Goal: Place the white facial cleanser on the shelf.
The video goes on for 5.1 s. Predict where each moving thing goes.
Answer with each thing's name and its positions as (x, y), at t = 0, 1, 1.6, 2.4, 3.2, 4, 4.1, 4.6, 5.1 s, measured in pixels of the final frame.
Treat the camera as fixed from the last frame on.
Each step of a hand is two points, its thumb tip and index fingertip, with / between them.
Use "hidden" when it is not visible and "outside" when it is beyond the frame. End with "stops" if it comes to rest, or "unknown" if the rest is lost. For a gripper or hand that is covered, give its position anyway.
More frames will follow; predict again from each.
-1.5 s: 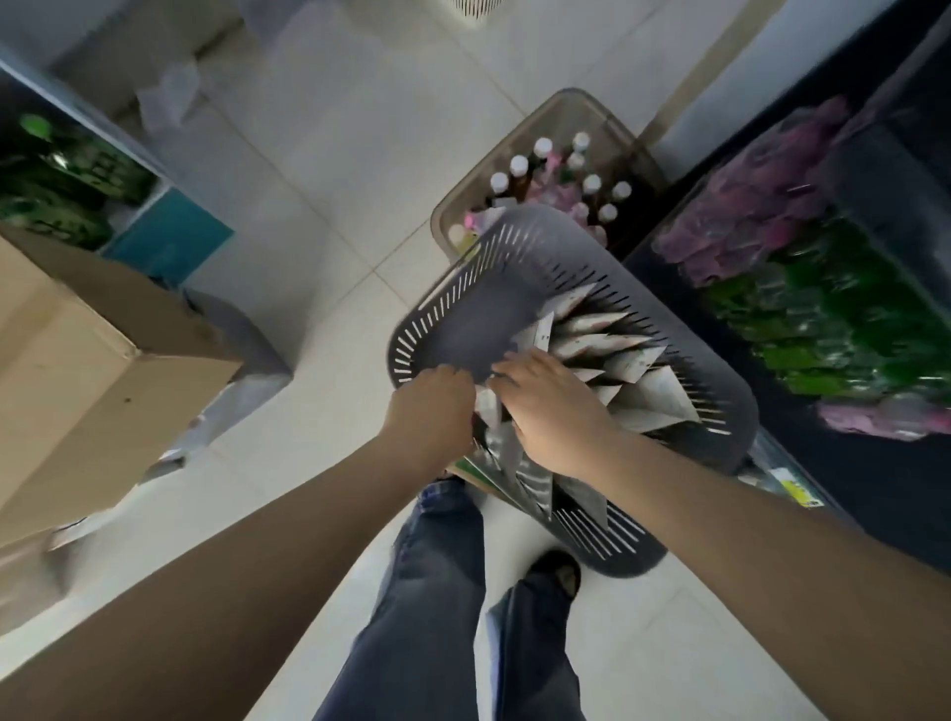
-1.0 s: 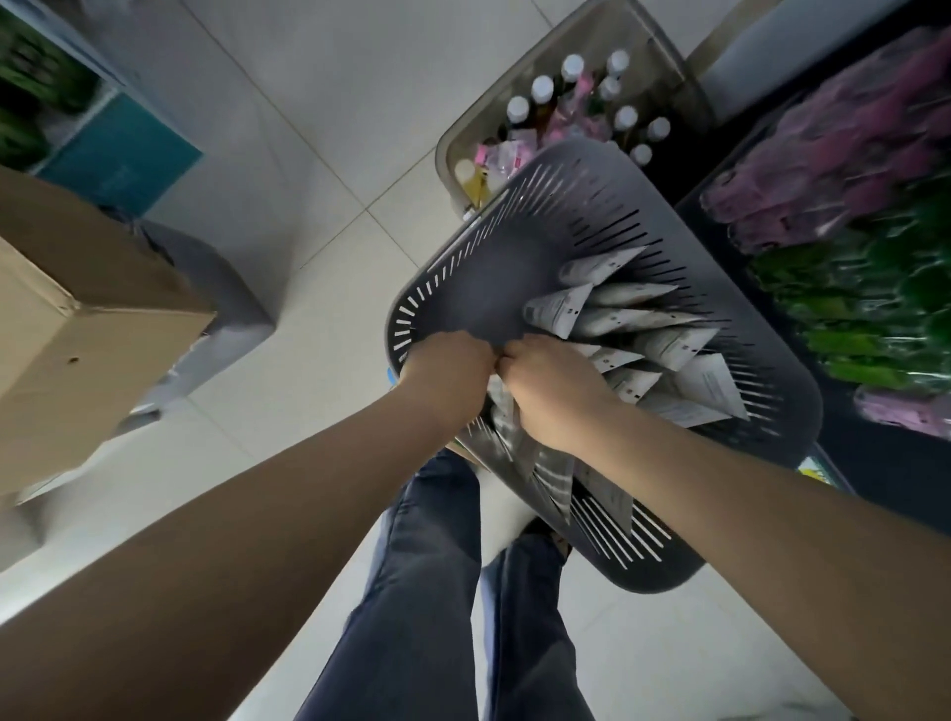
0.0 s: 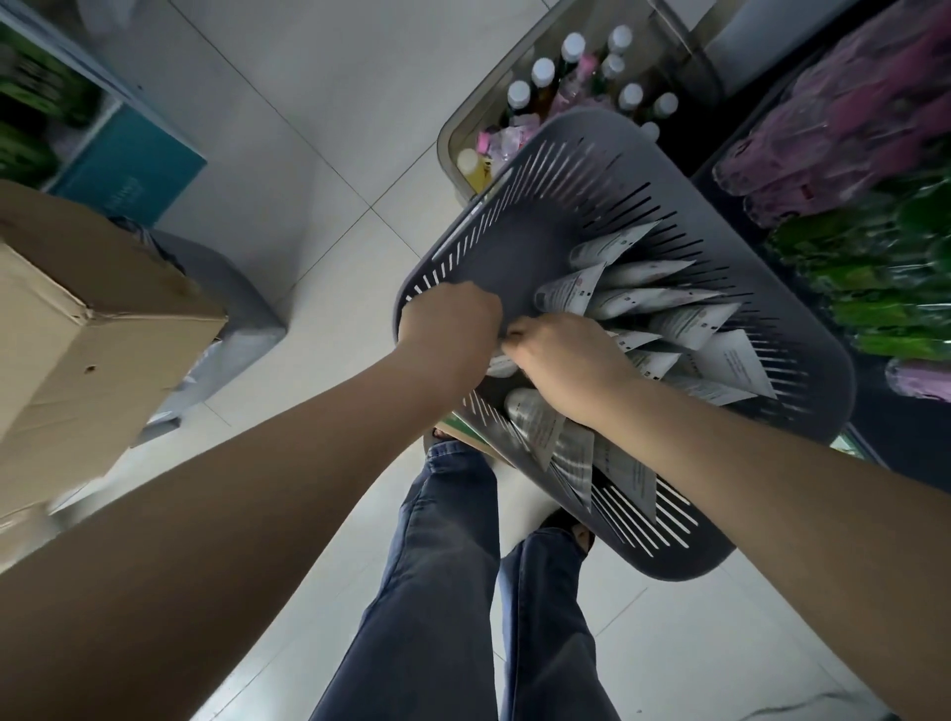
white facial cleanser tube: (499, 364) outside hidden hidden hidden hidden hidden hidden hidden
white facial cleanser tube: (513, 354) outside hidden hidden hidden hidden hidden hidden hidden
right hand: (563, 368)/(539, 373) outside unknown

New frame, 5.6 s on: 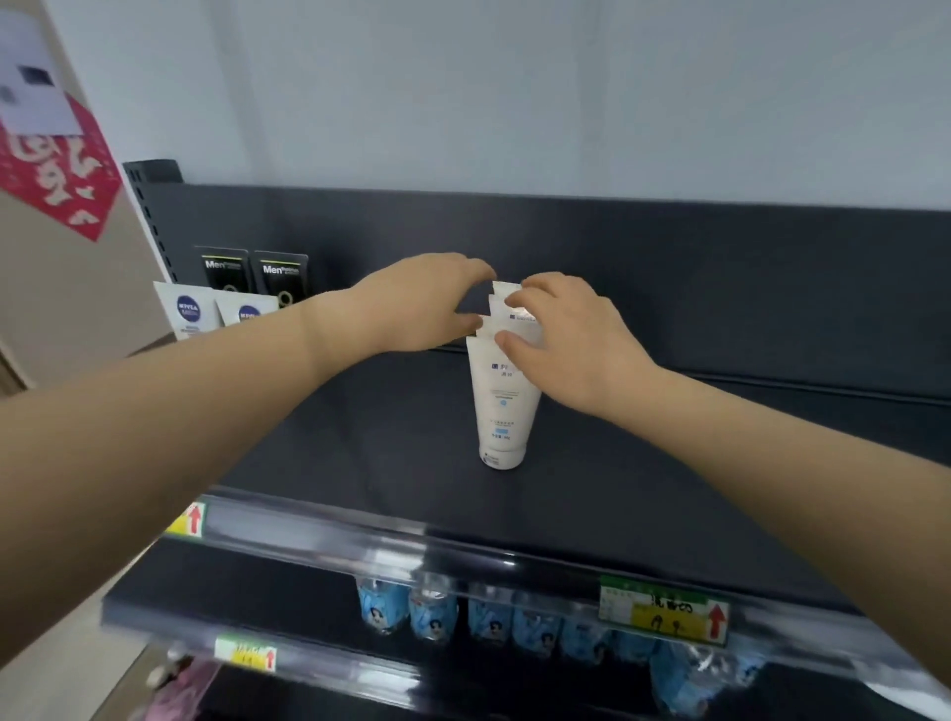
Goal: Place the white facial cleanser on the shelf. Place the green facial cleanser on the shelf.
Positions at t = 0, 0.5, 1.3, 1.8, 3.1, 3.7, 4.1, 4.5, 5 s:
left hand: (482, 319)/(492, 276) (256, 366)/(255, 280) outside outside outside outside outside outside outside
right hand: (497, 327)/(506, 294) (283, 372)/(285, 303) outside outside outside outside outside outside (93, 662)/(86, 682)

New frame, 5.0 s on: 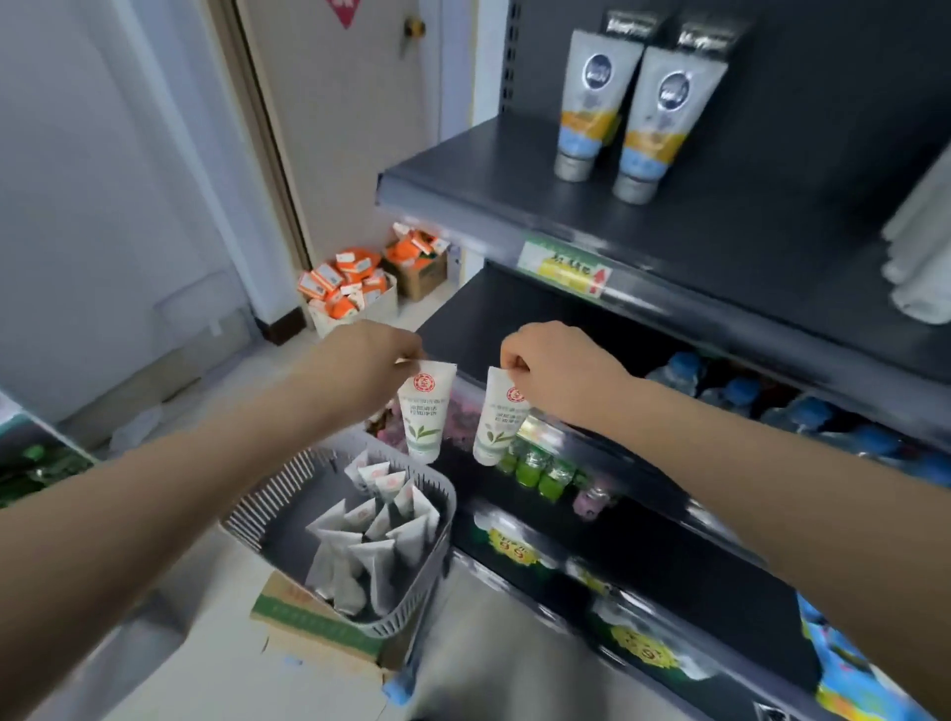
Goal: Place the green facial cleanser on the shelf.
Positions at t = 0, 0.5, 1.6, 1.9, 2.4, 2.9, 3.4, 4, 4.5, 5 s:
green-leaf facial cleanser tube: (425, 410) (711, 434) outside outside outside outside stops
green-leaf facial cleanser tube: (501, 416) (810, 473) outside outside outside outside outside stops
left hand: (423, 352)/(427, 352) (774, 347)/(757, 344) outside outside outside outside outside outside (528, 338)/(518, 248) (317, 436)/(308, 380)
right hand: (532, 364)/(521, 377) (921, 398)/(880, 407) outside outside outside outside outside outside (568, 344)/(546, 241) (364, 436)/(340, 373)

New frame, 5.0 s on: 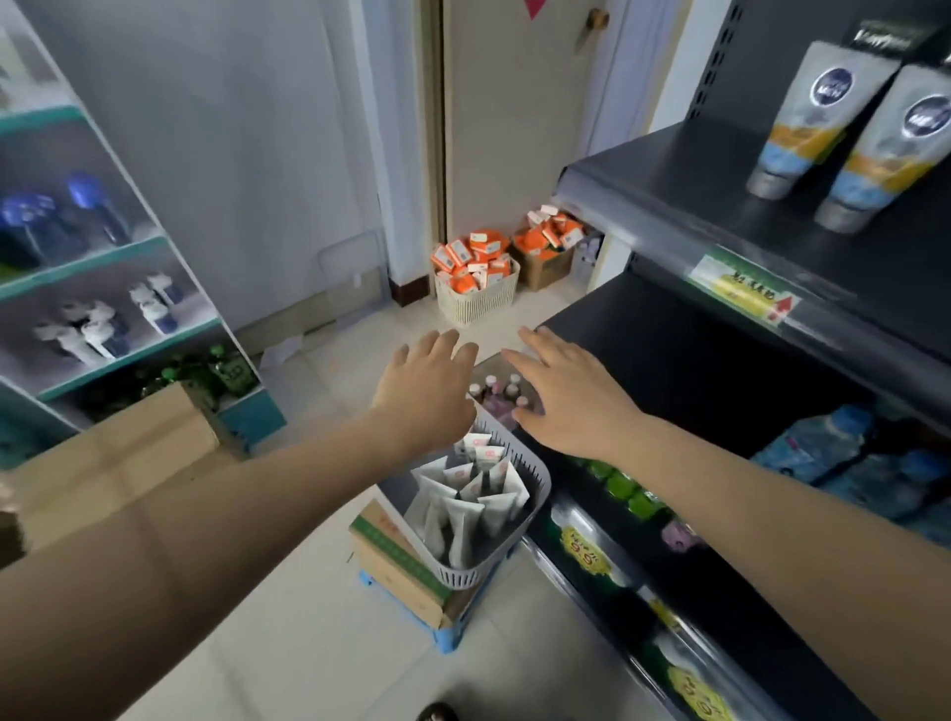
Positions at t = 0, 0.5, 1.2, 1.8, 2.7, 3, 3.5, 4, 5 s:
green-leaf facial cleanser tube: hidden hidden (459, 462) (463, 462) (460, 392) (491, 379) (684, 415) outside outside
green-leaf facial cleanser tube: hidden hidden (464, 477) (467, 478) (493, 412) (536, 400) (776, 459) outside outside
left hand: (470, 393)/(471, 342) (420, 438)/(418, 418) (445, 473)/(449, 472) (444, 463)/(450, 466) (442, 365)/(447, 370) (480, 337)/(487, 341) (715, 332)/(708, 348) outside outside
right hand: (510, 404)/(500, 343) (489, 434)/(470, 406) (500, 496)/(484, 489) (481, 482)/(478, 477) (511, 387)/(510, 400) (568, 370)/(562, 379) (870, 408)/(823, 415) outside unknown

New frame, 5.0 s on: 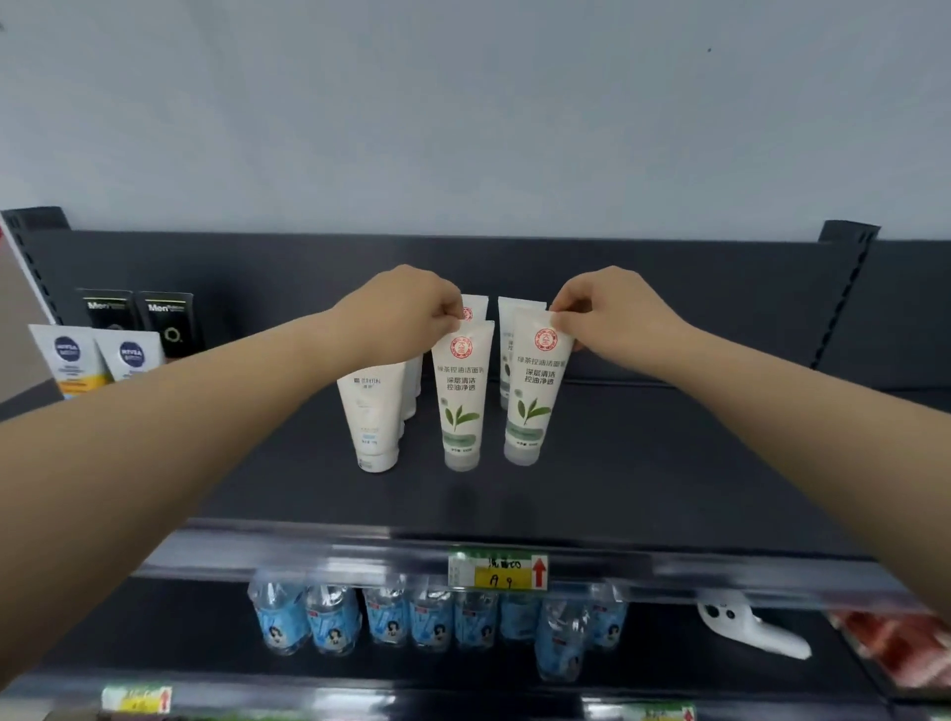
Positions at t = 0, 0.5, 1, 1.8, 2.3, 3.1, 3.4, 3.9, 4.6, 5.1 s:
green-leaf facial cleanser tube: (462, 394) (460, 363) (460, 371) (462, 356) stops
green-leaf facial cleanser tube: (535, 387) (521, 363) (512, 373) stops
left hand: (456, 309)/(458, 317) (456, 295)/(459, 302) (457, 309)/(461, 312) (451, 322)/(467, 289) (386, 395)/(393, 330) outside outside outside outside outside
right hand: (556, 310)/(548, 322) (540, 305)/(533, 314) (528, 316)/(521, 321) (524, 328)/(516, 302) (441, 388)/(440, 324) outside outside outside outside outside

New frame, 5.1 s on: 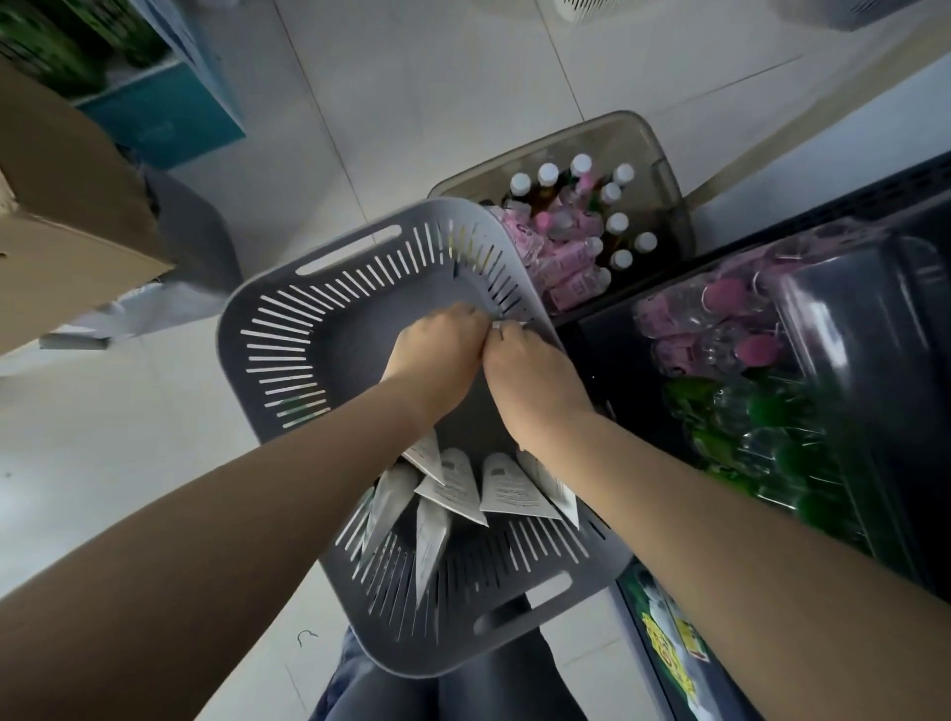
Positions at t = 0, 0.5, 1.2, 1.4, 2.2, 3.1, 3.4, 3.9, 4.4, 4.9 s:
green-leaf facial cleanser tube: (493, 334) (492, 331) (474, 366) (504, 463) hidden hidden hidden hidden hidden hidden
green-leaf facial cleanser tube: hidden hidden (466, 549) outside hidden hidden hidden hidden hidden hidden
left hand: (466, 340)/(478, 333) (463, 327)/(465, 331) (429, 328)/(441, 333) (491, 439)/(495, 416) unknown
right hand: (516, 357)/(495, 332) (517, 370)/(490, 348) (530, 486)/(495, 426) (609, 694)/(578, 578) unknown

